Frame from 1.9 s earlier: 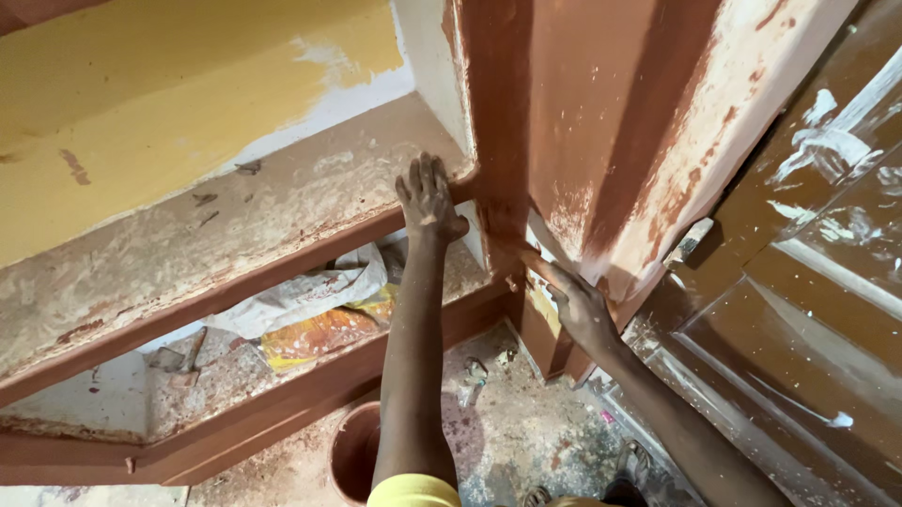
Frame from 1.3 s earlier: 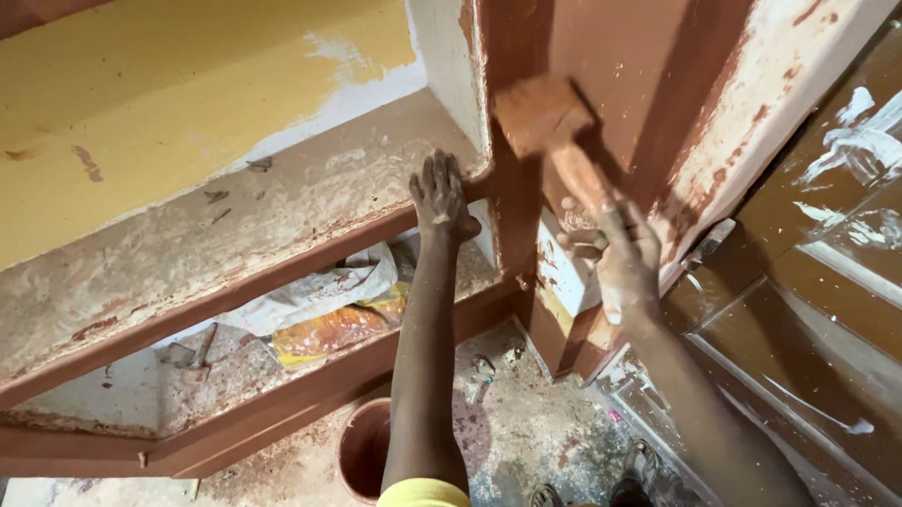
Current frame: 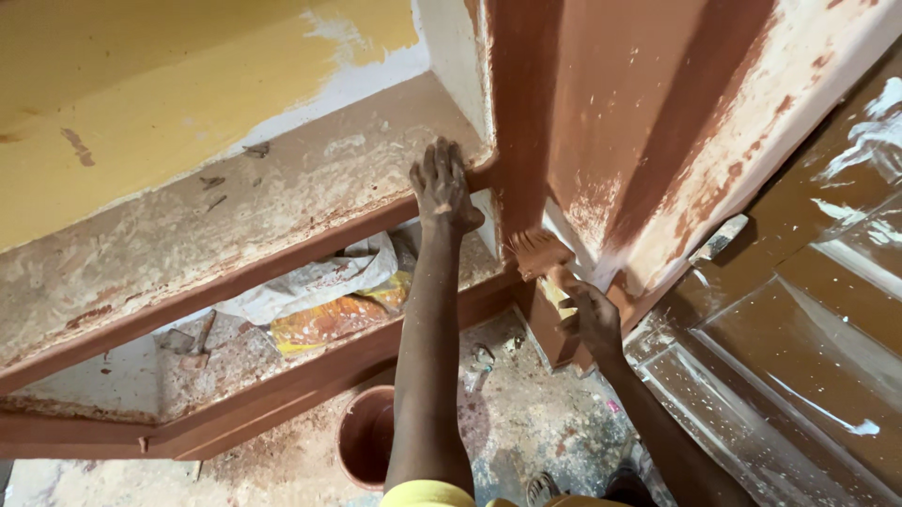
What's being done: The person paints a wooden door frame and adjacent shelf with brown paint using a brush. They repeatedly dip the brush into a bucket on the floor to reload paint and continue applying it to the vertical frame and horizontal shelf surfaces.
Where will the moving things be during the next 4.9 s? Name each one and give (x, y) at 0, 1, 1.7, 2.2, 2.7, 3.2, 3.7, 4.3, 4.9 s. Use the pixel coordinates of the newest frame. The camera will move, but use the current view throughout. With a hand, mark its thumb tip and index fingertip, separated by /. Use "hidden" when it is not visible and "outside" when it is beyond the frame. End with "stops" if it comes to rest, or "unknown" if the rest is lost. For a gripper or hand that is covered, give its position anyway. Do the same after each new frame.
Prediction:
wide paint brush: (551, 268) (564, 172) (555, 201) (553, 262) (594, 71) (561, 191) (549, 210) (559, 152) (557, 202)
right hand: (577, 285)/(565, 282) (603, 239)/(586, 221) (585, 242)/(573, 230) (574, 284)/(562, 279) (631, 166)/(611, 159) (589, 224)/(570, 236) (578, 259)/(565, 254) (594, 233)/(576, 224) (588, 259)/(575, 247)

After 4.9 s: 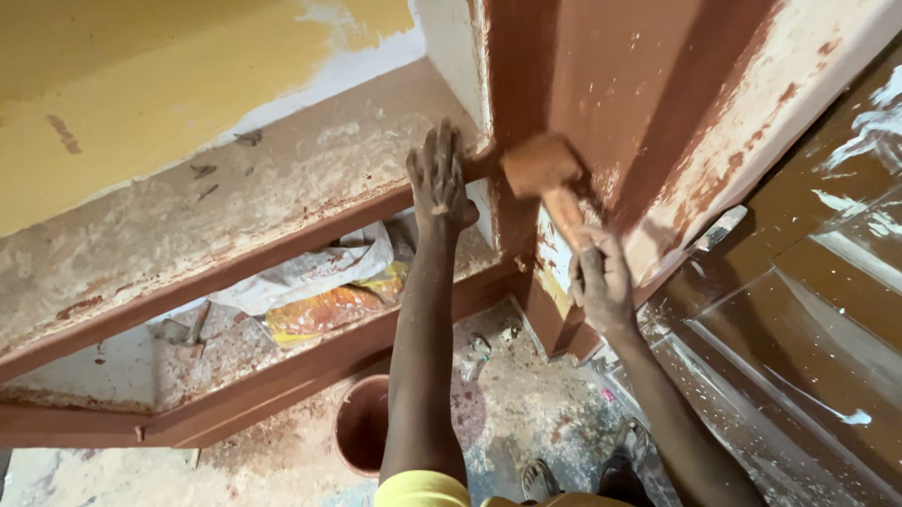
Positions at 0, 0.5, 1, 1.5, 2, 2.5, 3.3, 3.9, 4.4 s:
wide paint brush: (555, 192) (538, 258) (553, 160) (539, 264) (558, 205) (543, 290) (537, 260) (558, 205) (552, 258)
left hand: (454, 207)/(453, 131) (453, 202)/(455, 137) (457, 208)/(457, 136) (502, 277)/(459, 245) (474, 267)/(467, 267) (460, 284)/(462, 278) (488, 268)/(493, 270) (472, 258)/(476, 257) (494, 257)/(468, 231)
right hand: (586, 250)/(573, 238) (555, 294)/(558, 282) (594, 247)/(581, 230) (556, 307)/(551, 298) (587, 275)/(577, 260) (553, 300)/(548, 298) (555, 299)/(551, 304) (593, 274)/(577, 279) (574, 281)/(568, 300)

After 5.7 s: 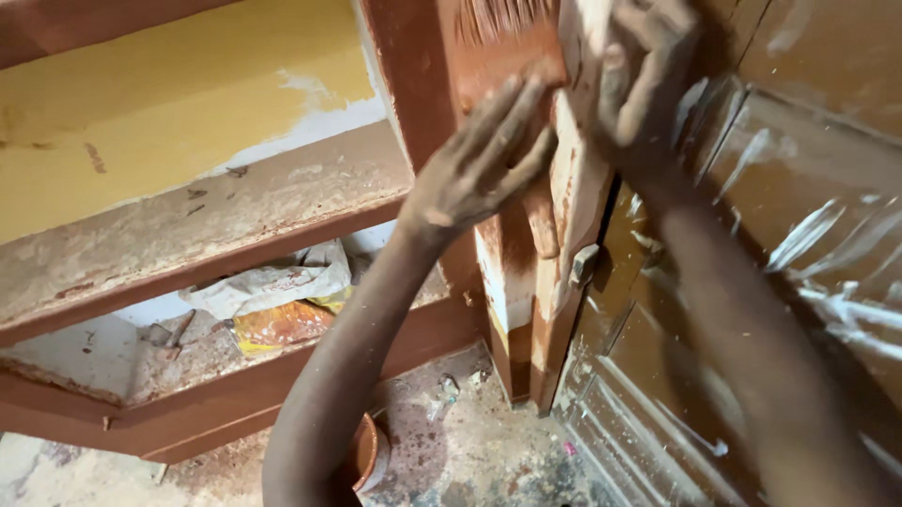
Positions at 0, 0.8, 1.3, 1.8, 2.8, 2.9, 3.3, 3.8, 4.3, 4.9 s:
wide paint brush: (516, 99) (535, 84) (544, 173) (555, 45) (549, 73) (546, 5) (560, 207) (532, 109) (533, 98) (541, 188)
left hand: (504, 136)/(551, 118) (503, 75)/(582, 26) (550, 163)/(559, 147) (547, 83)/(588, 30) (537, 85)/(577, 36) (510, 38)/outside (568, 220)/(579, 207) (503, 149)/(569, 130) (498, 147)/(559, 99) (521, 210)/(548, 175)
right hand: (623, 44)/(631, 10) (635, 61)/(624, 35) (640, 41)/(628, 22) outside unknown

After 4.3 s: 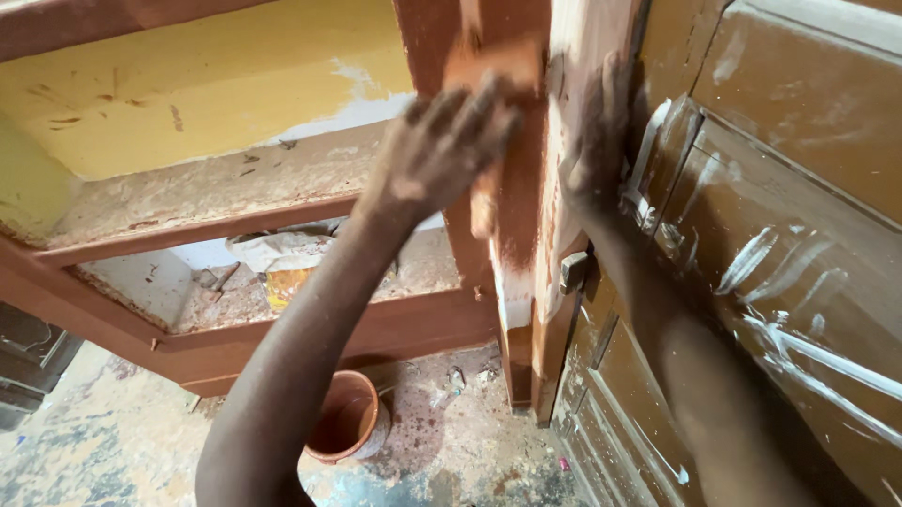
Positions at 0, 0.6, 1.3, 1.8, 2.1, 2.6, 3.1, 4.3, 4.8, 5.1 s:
wide paint brush: (493, 106) (504, 189) (515, 223) (501, 172) (504, 187) (506, 249) (505, 133) (490, 166) (491, 171) (496, 197)
left hand: (462, 145)/(514, 108) (482, 206)/(513, 179) (515, 227)/(521, 215) (487, 201)/(528, 184) (513, 188)/(528, 178) (512, 251)/(521, 243) (487, 151)/(523, 134) (464, 180)/(510, 165) (463, 219)/(501, 192) (468, 220)/(480, 182)
right hand: (589, 110)/(597, 66) (572, 130)/(576, 89) (581, 147)/(579, 100) (589, 153)/(572, 107) (581, 165)/(570, 119) (596, 168)/(574, 115) (575, 158)/(566, 120) (570, 190)/(556, 137) (444, 269)/(501, 195) (486, 264)/(505, 242)

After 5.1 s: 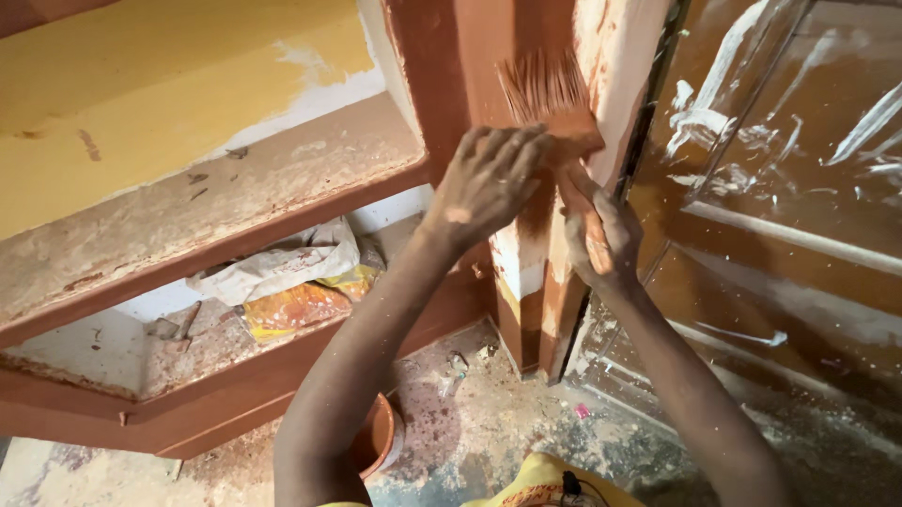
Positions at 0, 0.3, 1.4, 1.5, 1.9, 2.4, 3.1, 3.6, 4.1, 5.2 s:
wide paint brush: (564, 148) (553, 259) (561, 124) (560, 106) (563, 221) (651, 49) (740, 75) (617, 192) (604, 249) (679, 79)
left hand: (532, 181)/(542, 136) (477, 199)/(471, 149) (454, 184)/(432, 157) (459, 188)/(437, 159) (453, 196)/(433, 167) (511, 158)/(493, 127) (508, 187)/(494, 155) (502, 189)/(482, 159) (512, 192)/(493, 164) (509, 205)/(490, 182)
right hand: (564, 226)/(584, 196) (566, 283)/(565, 267) (578, 179)/(597, 127) (577, 170)/(591, 112) (603, 246)/(560, 230) (658, 90)/(642, 72) (716, 106)/(716, 76) (659, 216)/(620, 216) (624, 244)/(584, 253) (654, 108)/(650, 70)

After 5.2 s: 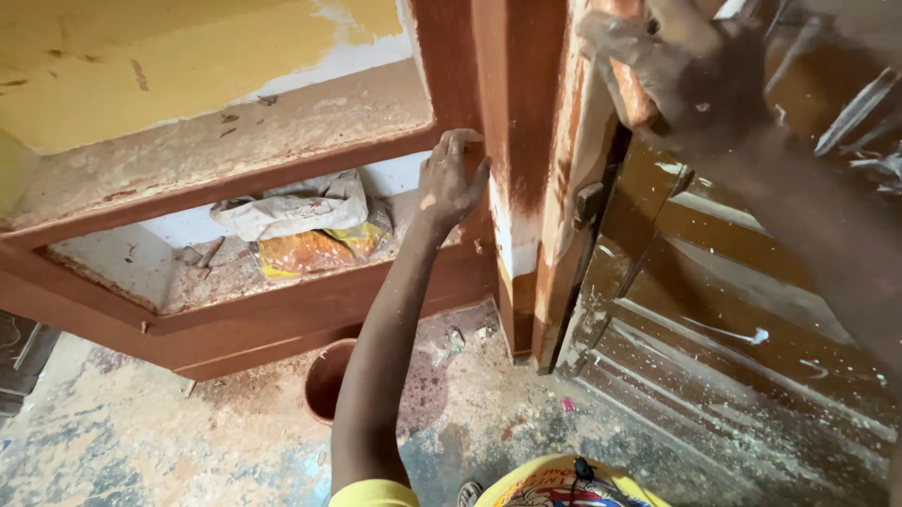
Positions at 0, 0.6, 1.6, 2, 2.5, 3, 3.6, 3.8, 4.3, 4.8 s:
wide paint brush: (623, 49) (611, 69) (515, 208) (460, 342) (428, 375) (429, 356) (407, 365) (431, 362) (531, 303) (532, 269)
left hand: (488, 162)/(475, 139) (465, 178)/(455, 152) (438, 260)/(433, 246) (433, 366)/(429, 356) (402, 385)/(395, 386) (402, 393)/(403, 395) (428, 372)/(431, 374) (441, 372)/(449, 379) (530, 333)/(528, 330) (533, 302)/(530, 292)
right hand: (600, 73)/(599, 38) (593, 115)/(573, 70) (532, 260)/(509, 239) (461, 358)/(457, 347) (439, 371)/(444, 367) (435, 360)/(439, 353) (441, 395)/(440, 389) (457, 397)/(459, 395) (522, 352)/(531, 314) (508, 366)/(539, 293)

